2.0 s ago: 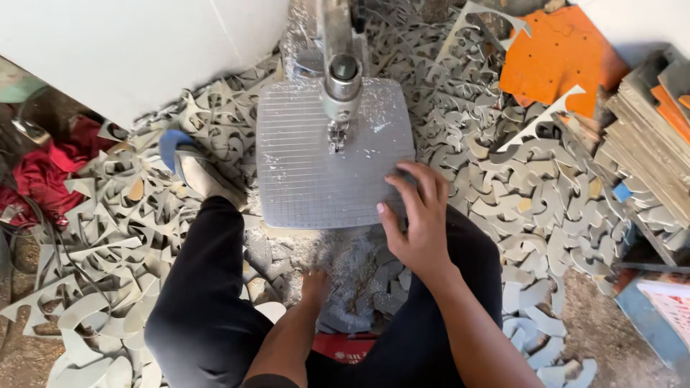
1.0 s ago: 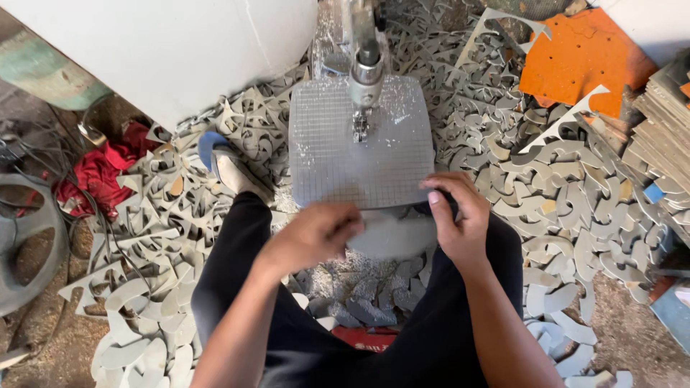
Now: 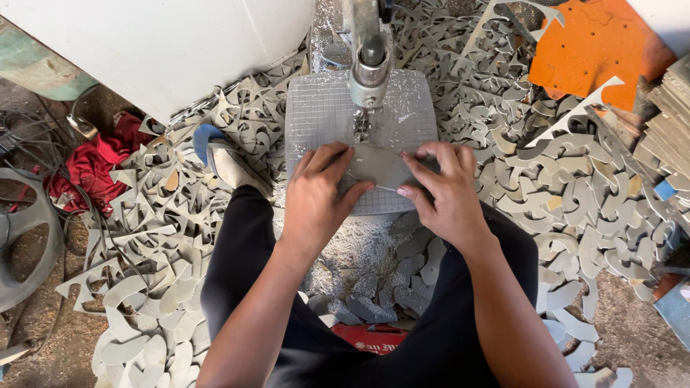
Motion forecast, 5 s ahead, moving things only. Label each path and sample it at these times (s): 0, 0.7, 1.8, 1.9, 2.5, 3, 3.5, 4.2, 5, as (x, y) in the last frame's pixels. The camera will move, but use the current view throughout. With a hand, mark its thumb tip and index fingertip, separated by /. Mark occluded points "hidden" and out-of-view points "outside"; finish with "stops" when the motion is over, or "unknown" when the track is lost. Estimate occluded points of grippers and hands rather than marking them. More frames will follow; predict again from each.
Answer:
flat gray curved cutout: (379, 167) (376, 165) (377, 163) (377, 164) (377, 160) (376, 158) (374, 154) (373, 149) (380, 155)
left hand: (369, 188)/(351, 151) (367, 184)/(349, 148) (362, 178)/(348, 142) (360, 177)/(348, 141) (357, 173)/(352, 136) (352, 166)/(352, 127) (363, 171)/(344, 134) (362, 162)/(342, 127) (365, 164)/(354, 125)
right hand: (400, 190)/(407, 159) (396, 186)/(402, 156) (386, 188)/(402, 160) (385, 187)/(400, 160) (380, 183)/(400, 160) (373, 182)/(398, 161) (371, 178)/(398, 159) stops

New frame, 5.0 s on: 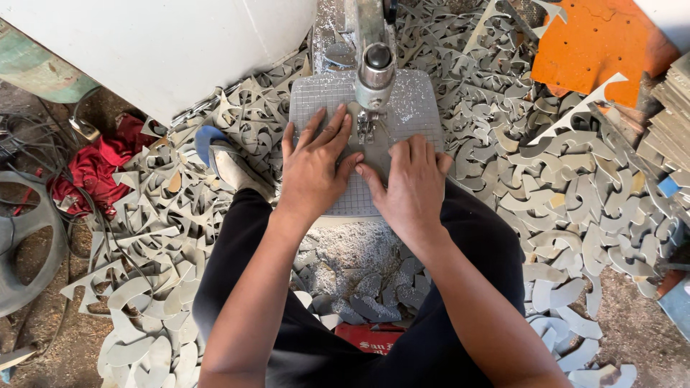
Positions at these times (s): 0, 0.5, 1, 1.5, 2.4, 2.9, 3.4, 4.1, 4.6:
flat gray curved cutout: (374, 149) (377, 160) (373, 159) (369, 151) (362, 155) (352, 164) (346, 164) (345, 159) (346, 155)
left hand: (359, 158)/(347, 117) (360, 158)/(354, 117) (359, 152)/(344, 109) (368, 175)/(343, 124) (370, 199)/(346, 139) (358, 197)/(339, 143) (345, 193)/(332, 152) (336, 182)/(327, 158) (335, 175)/(327, 154)
right hand: (361, 170)/(394, 159) (387, 208)/(405, 180) (374, 207)/(398, 182) (364, 200)/(395, 161) (355, 209)/(385, 150) (357, 209)/(378, 156) (355, 210)/(370, 166) stops

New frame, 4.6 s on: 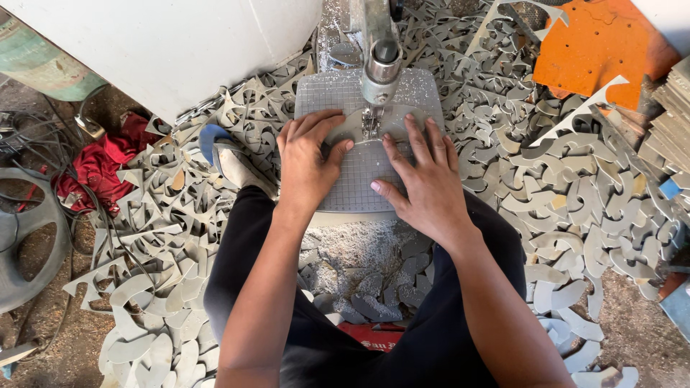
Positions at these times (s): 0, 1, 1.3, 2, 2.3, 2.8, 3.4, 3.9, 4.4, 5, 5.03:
flat gray curved cutout: (364, 121) (358, 125) (349, 112) (349, 159) (507, 166) hidden hidden hidden hidden hidden hidden
flat gray curved cutout: hidden hidden hidden hidden hidden hidden hidden (432, 270) (393, 154) (399, 145) (399, 145)
left hand: (351, 145)/(342, 118) (344, 142)/(337, 118) (338, 142)/(320, 127) (299, 178)/(291, 170) (383, 205)/(383, 172) (395, 282)/(395, 273) (394, 288)/(392, 268) (408, 258)/(412, 240) (369, 166)/(357, 129) (386, 166)/(365, 125) (386, 166)/(366, 125)
right hand: (374, 185)/(386, 139) (368, 187)/(391, 140) (375, 196)/(388, 168) (436, 184)/(431, 154) (548, 176)/(532, 161) (434, 164)/(449, 124) (431, 159)/(440, 125) (452, 156)/(450, 136) (422, 190)/(430, 151) (428, 176)/(429, 145) (429, 175)/(429, 146)

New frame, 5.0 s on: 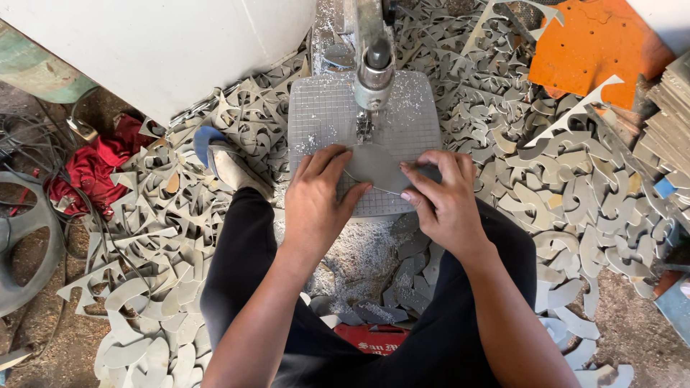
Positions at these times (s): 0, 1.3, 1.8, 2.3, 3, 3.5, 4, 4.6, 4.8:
flat gray curved cutout: (377, 169) (379, 166) (380, 164) (378, 163) (375, 159) (374, 156) stops
left hand: (367, 188)/(348, 154) (367, 183)/(351, 153) (367, 178)/(351, 147) (362, 174)/(350, 141) (377, 177)/(349, 134) (376, 174)/(347, 126) (370, 173)/(348, 119) (364, 164)/(346, 111) (365, 163)/(342, 107)
right hand: (404, 194)/(403, 169) (401, 191)/(404, 166) (400, 190)/(404, 168) (396, 189)/(401, 168) (387, 186)/(403, 169) (379, 183)/(401, 155) (371, 180)/(397, 157) (364, 175)/(391, 156) (362, 173)/(390, 156)

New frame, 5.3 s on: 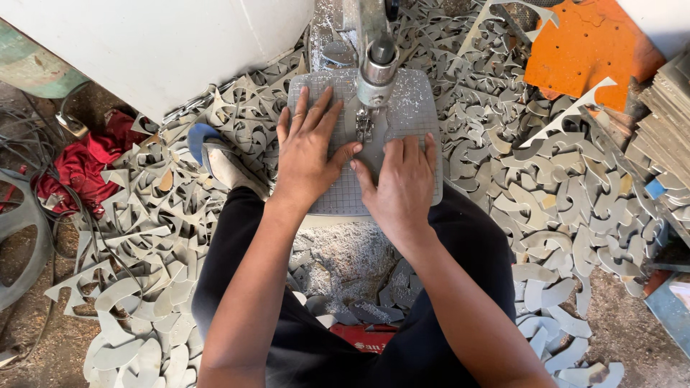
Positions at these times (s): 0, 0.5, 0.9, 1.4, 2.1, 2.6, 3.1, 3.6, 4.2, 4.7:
flat gray curved cutout: (371, 148) (371, 149) (368, 148) (367, 152) (364, 148) (361, 142) (364, 128) (366, 123) (364, 119) (358, 98)
left hand: (362, 150)/(340, 100) (363, 158)/(349, 130) (372, 172)/(350, 122) (366, 164)/(354, 117) (373, 180)/(344, 136) (368, 172)/(348, 124) (353, 159)/(344, 122) (348, 147)/(344, 117) (347, 135)/(339, 105) (346, 119)/(329, 99)
right hand: (356, 165)/(384, 153) (359, 167)/(386, 154) (379, 194)/(385, 156) (369, 193)/(393, 133) (368, 194)/(394, 136) (375, 189)/(393, 135) (379, 187)/(389, 141) (380, 186)/(388, 144) (374, 184)/(384, 150) (375, 171)/(390, 133)

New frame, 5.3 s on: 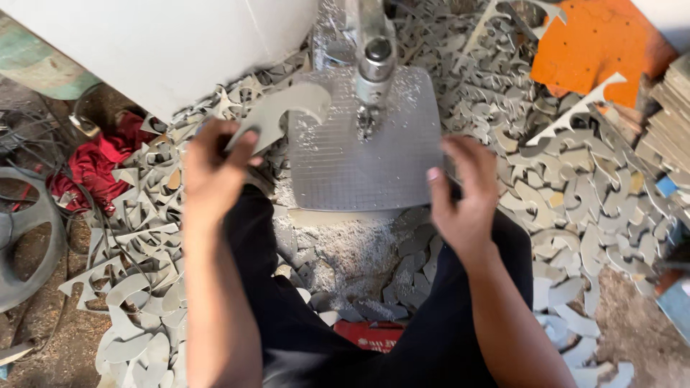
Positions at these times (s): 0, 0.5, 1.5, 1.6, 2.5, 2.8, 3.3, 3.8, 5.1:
flat gray curved cutout: (276, 108) (566, 162) hidden hidden hidden hidden hidden hidden hidden
flat gray curved cutout: hidden hidden hidden hidden (382, 178) (378, 176) (382, 168) stops
left hand: (253, 134)/(248, 135) (355, 230)/(362, 210) (380, 310)/(374, 296) (376, 303)/(375, 294) (346, 185)/(340, 159) (348, 185)/(341, 160) (367, 184)/(347, 151) (367, 182)/(347, 148) (364, 179)/(346, 146)
right hand: (436, 164)/(444, 140) (606, 183)/(622, 181) (409, 174)/(415, 145) (409, 174)/(414, 145) (420, 178)/(426, 153) (400, 198)/(411, 167) (399, 188)/(411, 158) stops

